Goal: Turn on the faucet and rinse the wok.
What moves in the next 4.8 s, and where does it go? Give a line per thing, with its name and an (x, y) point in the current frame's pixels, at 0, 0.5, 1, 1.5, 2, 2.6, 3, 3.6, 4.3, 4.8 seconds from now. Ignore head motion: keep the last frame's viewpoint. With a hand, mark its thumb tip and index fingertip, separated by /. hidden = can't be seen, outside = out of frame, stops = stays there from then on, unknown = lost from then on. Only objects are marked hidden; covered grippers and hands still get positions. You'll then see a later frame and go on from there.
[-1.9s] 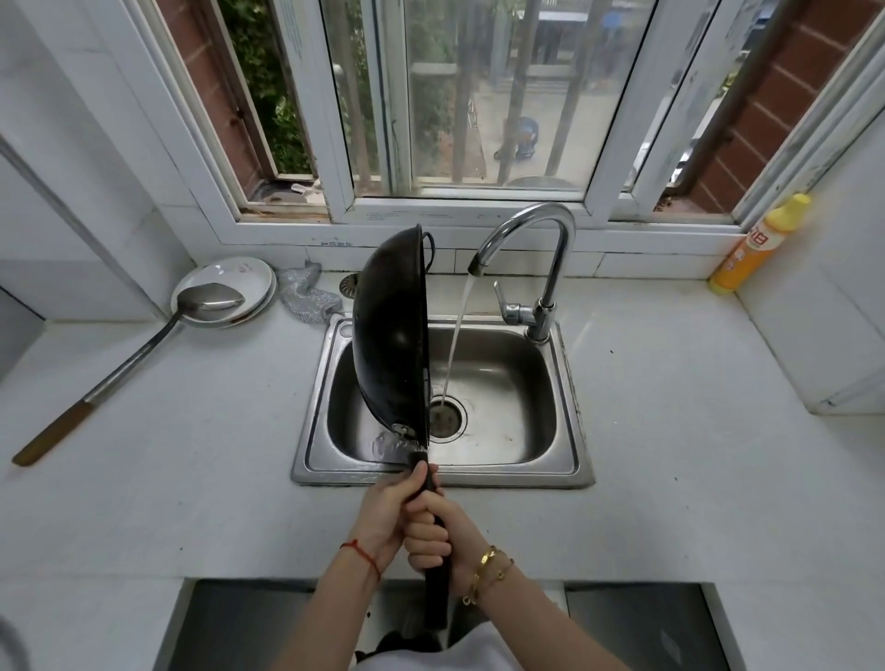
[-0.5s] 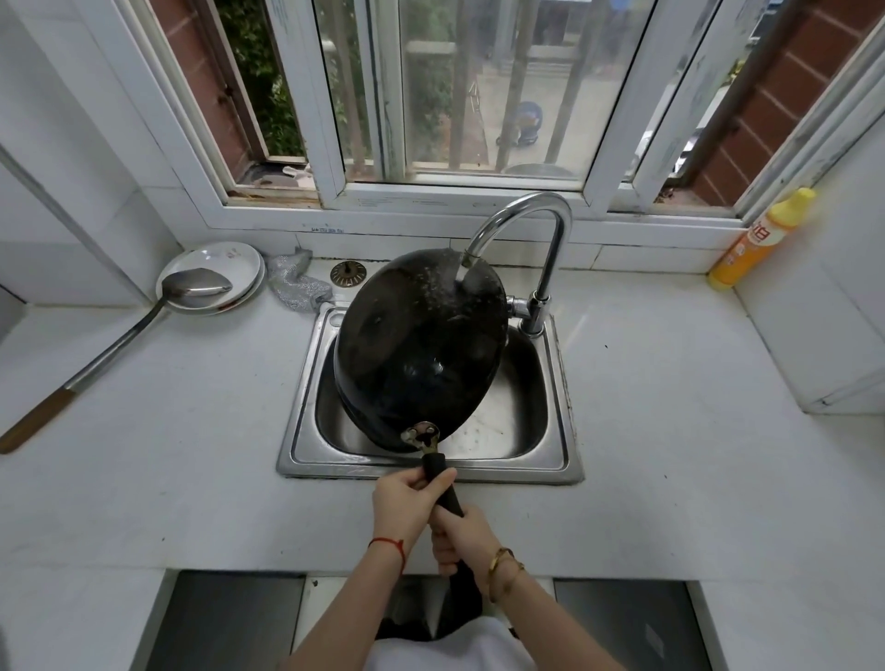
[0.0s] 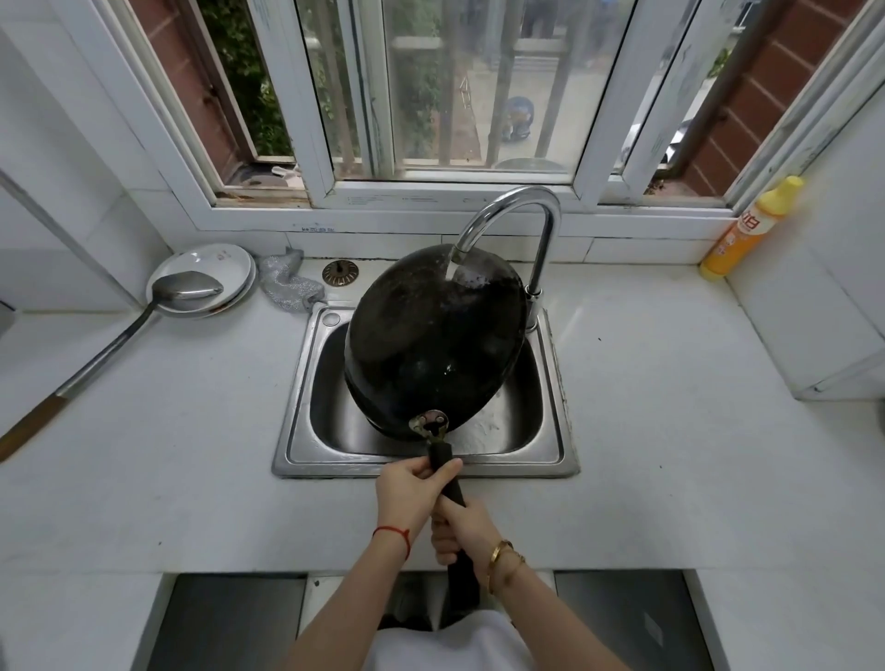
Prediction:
black wok: (434, 340) (436, 343) (436, 343) (434, 343) (435, 343) (442, 346) (421, 328) (411, 355) (426, 362) (393, 355)
left hand: (462, 462)/(453, 468) (461, 465)/(451, 464) (462, 466)/(459, 481) (460, 465)/(460, 477) (459, 466)/(460, 477) (462, 465)/(465, 474) (448, 450)/(451, 456) (442, 479)/(446, 484) (452, 492)/(460, 495) (436, 486)/(453, 491)
right hand: (425, 504)/(443, 522) (426, 500)/(440, 522) (426, 493)/(439, 519) (427, 492)/(439, 516) (424, 491)/(439, 516) (428, 481)/(453, 512) (413, 469)/(438, 500) (408, 499)/(437, 529) (422, 523)/(444, 541) (422, 529)/(428, 534)

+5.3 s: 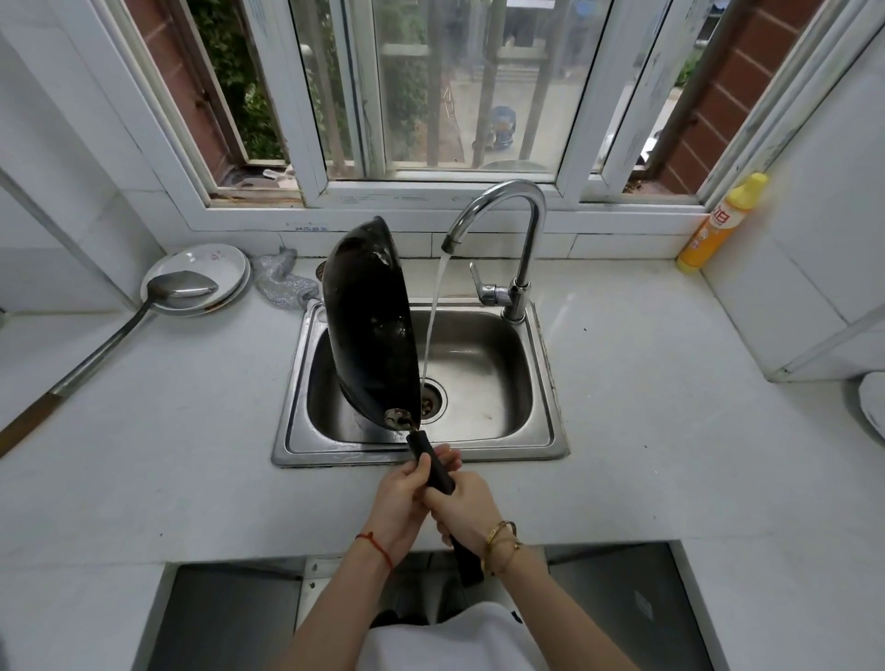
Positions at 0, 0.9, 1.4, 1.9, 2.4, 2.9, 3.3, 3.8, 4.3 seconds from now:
black wok: (371, 327) (426, 347) (417, 354) (414, 368) (414, 368) (405, 363) stops
left hand: (429, 458)/(450, 454) (466, 470)/(478, 472) (446, 478)/(458, 480) (435, 493)/(449, 495) (426, 492)/(444, 492) (430, 491)/(447, 486) (429, 486)/(443, 483) (424, 491)/(438, 490) (438, 485)/(442, 496)
right hand: (427, 493)/(432, 502) (446, 489)/(447, 491) (423, 508)/(423, 503) (410, 519)/(412, 517) (403, 516)/(405, 512) (408, 508)/(406, 506) (413, 507)/(411, 504) (406, 512)/(406, 505) (434, 483)/(447, 514)

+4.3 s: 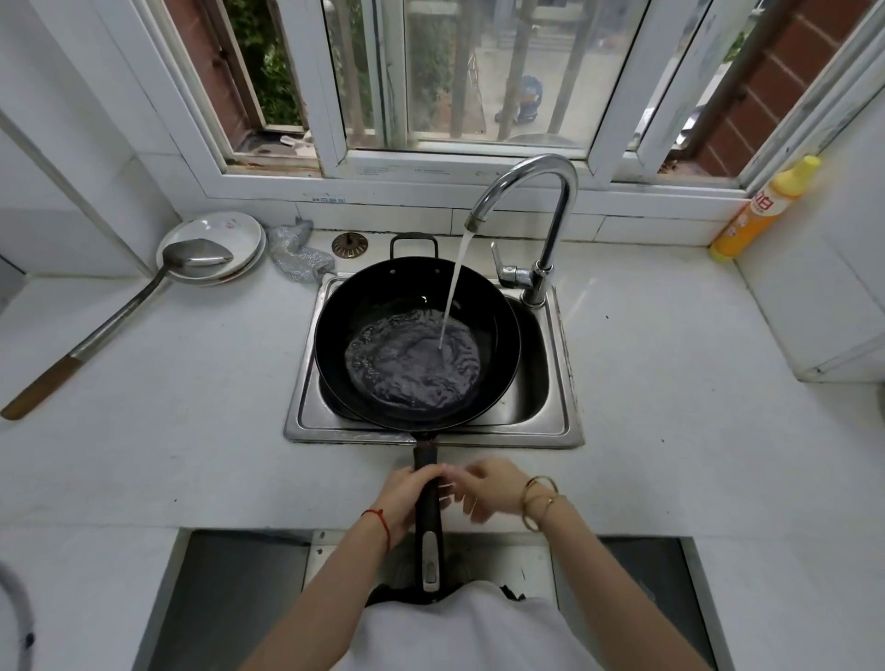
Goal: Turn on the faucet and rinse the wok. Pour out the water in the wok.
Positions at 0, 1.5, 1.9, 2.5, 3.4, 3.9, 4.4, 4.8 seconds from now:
black wok: (418, 346) (420, 343) (416, 343) (420, 346) (419, 333) (393, 327) (406, 314) (385, 282)
left hand: (449, 469)/(453, 480) (449, 470)/(445, 475) (450, 469)/(449, 474) (446, 463)/(456, 474) (461, 461)/(466, 463) (454, 457)/(454, 468) (455, 435)/(452, 460) (453, 424)/(443, 442)
right hand: (445, 468)/(457, 498) (502, 291)/(502, 247) (498, 327)/(503, 336) (418, 504)/(423, 495) (434, 484)/(433, 488) (423, 486)/(424, 493) (415, 473)/(449, 495) (402, 462)/(448, 487)

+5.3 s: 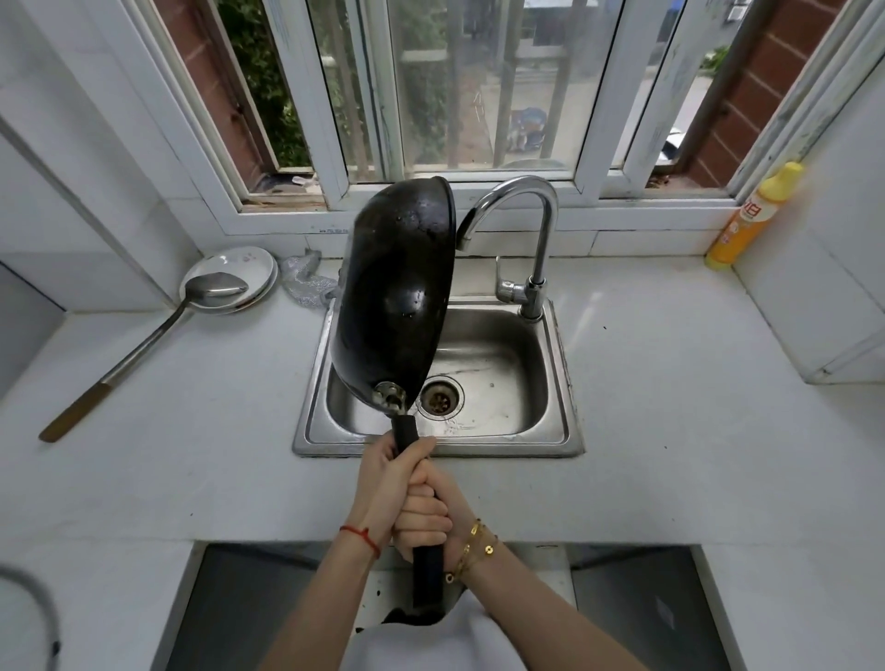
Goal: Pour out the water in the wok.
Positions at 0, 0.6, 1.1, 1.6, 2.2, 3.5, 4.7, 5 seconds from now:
black wok: (394, 297) (391, 304) (389, 300) (386, 298) (384, 300) (366, 311) (272, 303) (250, 275)
left hand: (433, 435)/(421, 454) (429, 439)/(411, 462) (426, 431)/(414, 451) (424, 429)/(415, 448) (424, 429)/(414, 448) (420, 437)/(412, 457) (393, 440)/(406, 426) (394, 427)/(403, 417)

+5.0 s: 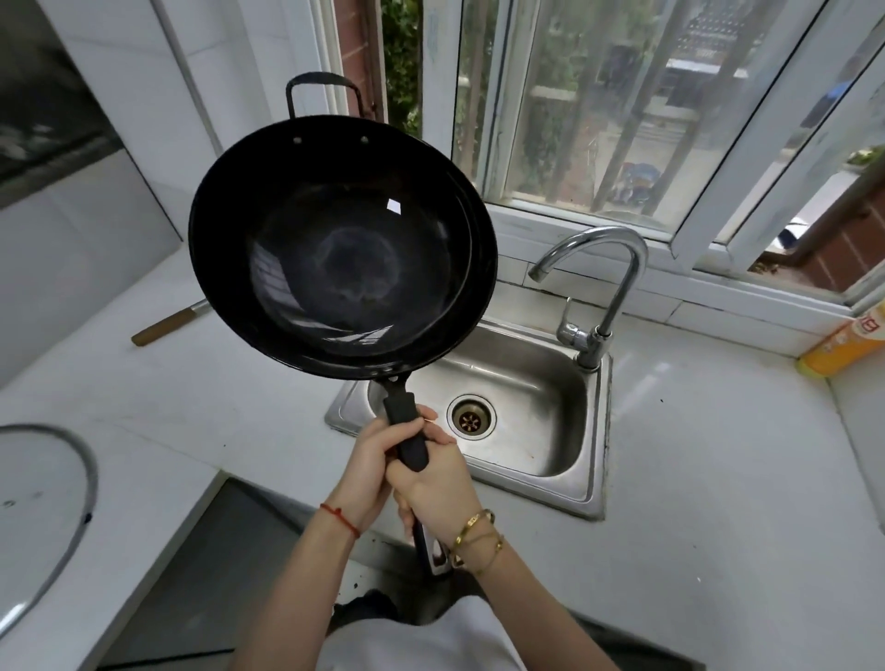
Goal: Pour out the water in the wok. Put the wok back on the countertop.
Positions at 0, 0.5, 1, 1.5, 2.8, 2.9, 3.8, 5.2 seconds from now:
black wok: (343, 250) (382, 216) (581, 253) outside hidden hidden hidden hidden
left hand: (425, 425)/(435, 420) (437, 427)/(440, 422) (516, 525)/(522, 534) outside unknown
right hand: (395, 466)/(393, 470) (391, 451)/(391, 444) (455, 515)/(459, 505) outside unknown

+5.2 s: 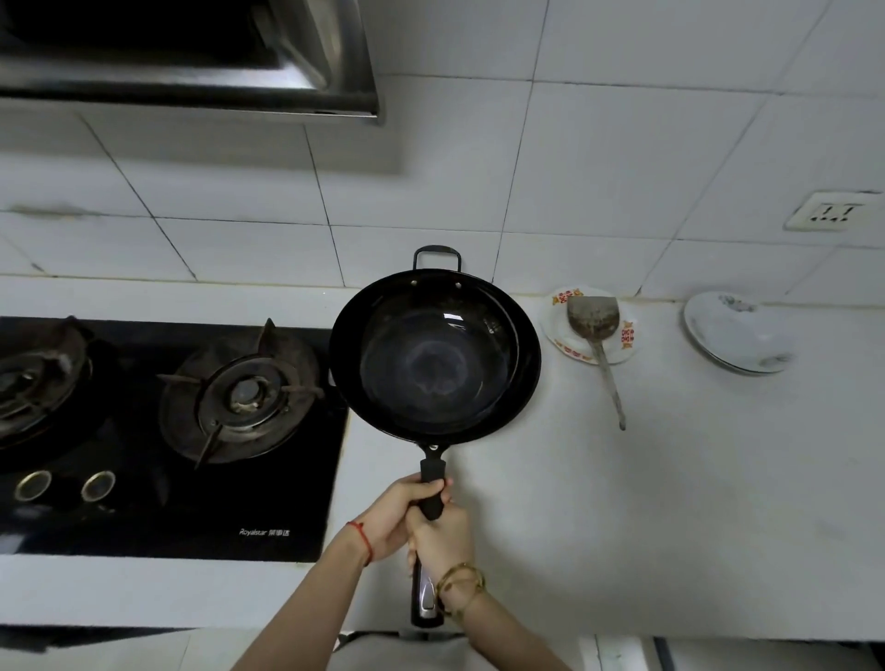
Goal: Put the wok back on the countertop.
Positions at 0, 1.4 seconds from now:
left hand: (446, 487)/(452, 488) (426, 493)/(436, 485)

